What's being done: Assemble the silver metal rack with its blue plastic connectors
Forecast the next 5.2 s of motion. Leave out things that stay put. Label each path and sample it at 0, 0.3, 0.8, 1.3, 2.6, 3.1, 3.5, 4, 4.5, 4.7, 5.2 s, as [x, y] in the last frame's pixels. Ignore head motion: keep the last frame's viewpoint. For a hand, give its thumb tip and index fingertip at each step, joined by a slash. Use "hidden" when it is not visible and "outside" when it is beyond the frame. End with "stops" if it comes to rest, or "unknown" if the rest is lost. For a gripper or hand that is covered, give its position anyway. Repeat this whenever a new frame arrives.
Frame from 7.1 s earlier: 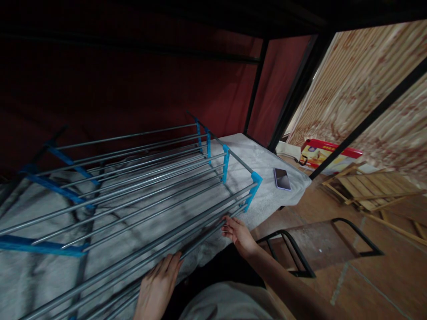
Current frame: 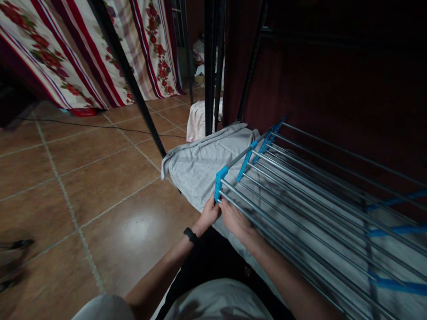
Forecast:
silver metal rod: [272, 253] [271, 254] [270, 253] hidden [281, 257] [286, 252] [286, 252] hidden hidden hidden hidden
silver rack with blue connectors: [314, 203] [313, 203] [312, 202] [311, 202] [328, 211] [333, 202] [313, 200] [308, 197] [311, 197] [308, 195] [310, 193]
left hand: [222, 201]/[224, 192] [222, 202]/[225, 194] [222, 203]/[226, 195] [222, 204]/[225, 196] [219, 204]/[220, 194] [228, 179]/[227, 171] [239, 180]/[241, 173] [239, 181]/[241, 176] [243, 180]/[243, 175] [242, 179]/[243, 175] [244, 176]/[244, 171]

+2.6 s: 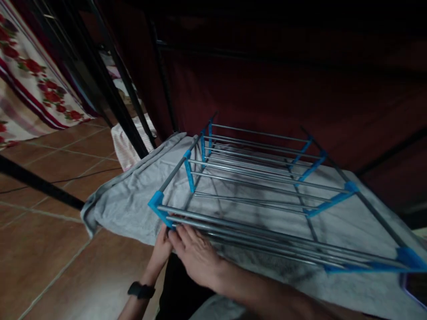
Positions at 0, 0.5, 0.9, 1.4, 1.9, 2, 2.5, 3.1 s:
silver rack with blue connectors: [257, 191] [256, 183] [252, 184] [250, 182] stops
left hand: [176, 230]/[176, 218] [177, 199]/[176, 190] [192, 193]/[192, 185] [194, 194]/[195, 188] [196, 191]/[196, 186] [196, 190]/[196, 186] [195, 187]/[195, 182] [195, 188]/[195, 186]
right hand: [179, 254]/[171, 235] [248, 202]/[236, 203] [228, 204]/[219, 200] [214, 195]/[209, 197] [210, 190]/[207, 192] [207, 191]/[208, 192] [205, 188]/[207, 190] [204, 188]/[207, 189]

